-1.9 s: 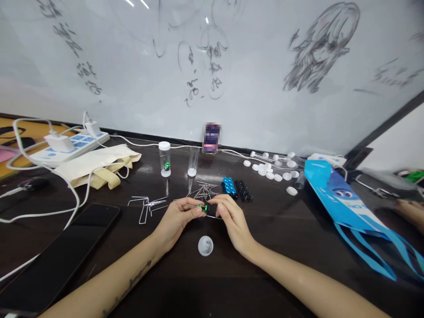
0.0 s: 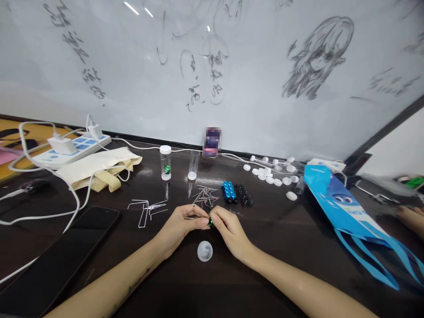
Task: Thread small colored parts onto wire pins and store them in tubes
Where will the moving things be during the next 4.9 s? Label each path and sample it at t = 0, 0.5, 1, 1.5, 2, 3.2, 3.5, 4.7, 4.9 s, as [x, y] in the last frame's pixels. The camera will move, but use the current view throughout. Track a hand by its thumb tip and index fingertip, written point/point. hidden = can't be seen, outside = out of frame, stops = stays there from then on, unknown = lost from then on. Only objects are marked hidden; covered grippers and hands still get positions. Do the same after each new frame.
wire pin with green and black parts: [209, 222] [205, 225] [208, 217] [201, 222] [201, 222] [200, 221] [199, 220] [204, 220] [207, 220]
left hand: [210, 220]/[208, 218] [216, 230]/[211, 223] [213, 222]/[210, 218] [213, 225]/[213, 225] [213, 221]/[210, 226] [213, 219]/[210, 221] [213, 219]/[210, 221] [212, 217]/[208, 220] [209, 212]/[206, 216]
right hand: [212, 213]/[215, 227] [212, 219]/[215, 233] [210, 222]/[214, 225] [207, 233]/[211, 233] [213, 227]/[211, 238] [214, 222]/[211, 230] [213, 222]/[210, 230] [211, 220]/[211, 228] [206, 227]/[209, 217]

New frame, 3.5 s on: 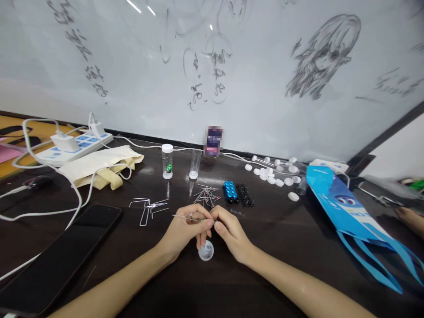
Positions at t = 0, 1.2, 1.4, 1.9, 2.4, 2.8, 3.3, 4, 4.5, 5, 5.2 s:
wire pin with green and black parts: [201, 220] [206, 220] [209, 220] [208, 223] [208, 221] [209, 224] [208, 220] stops
right hand: [215, 222]/[212, 230] [213, 220]/[212, 228] [207, 226]/[210, 217] [210, 220]/[212, 232] [213, 221]/[212, 226] [211, 220]/[213, 230] [210, 221]/[214, 227] [210, 219]/[211, 229] [209, 222]/[213, 226] [211, 218]/[213, 233] [211, 218]/[211, 228]

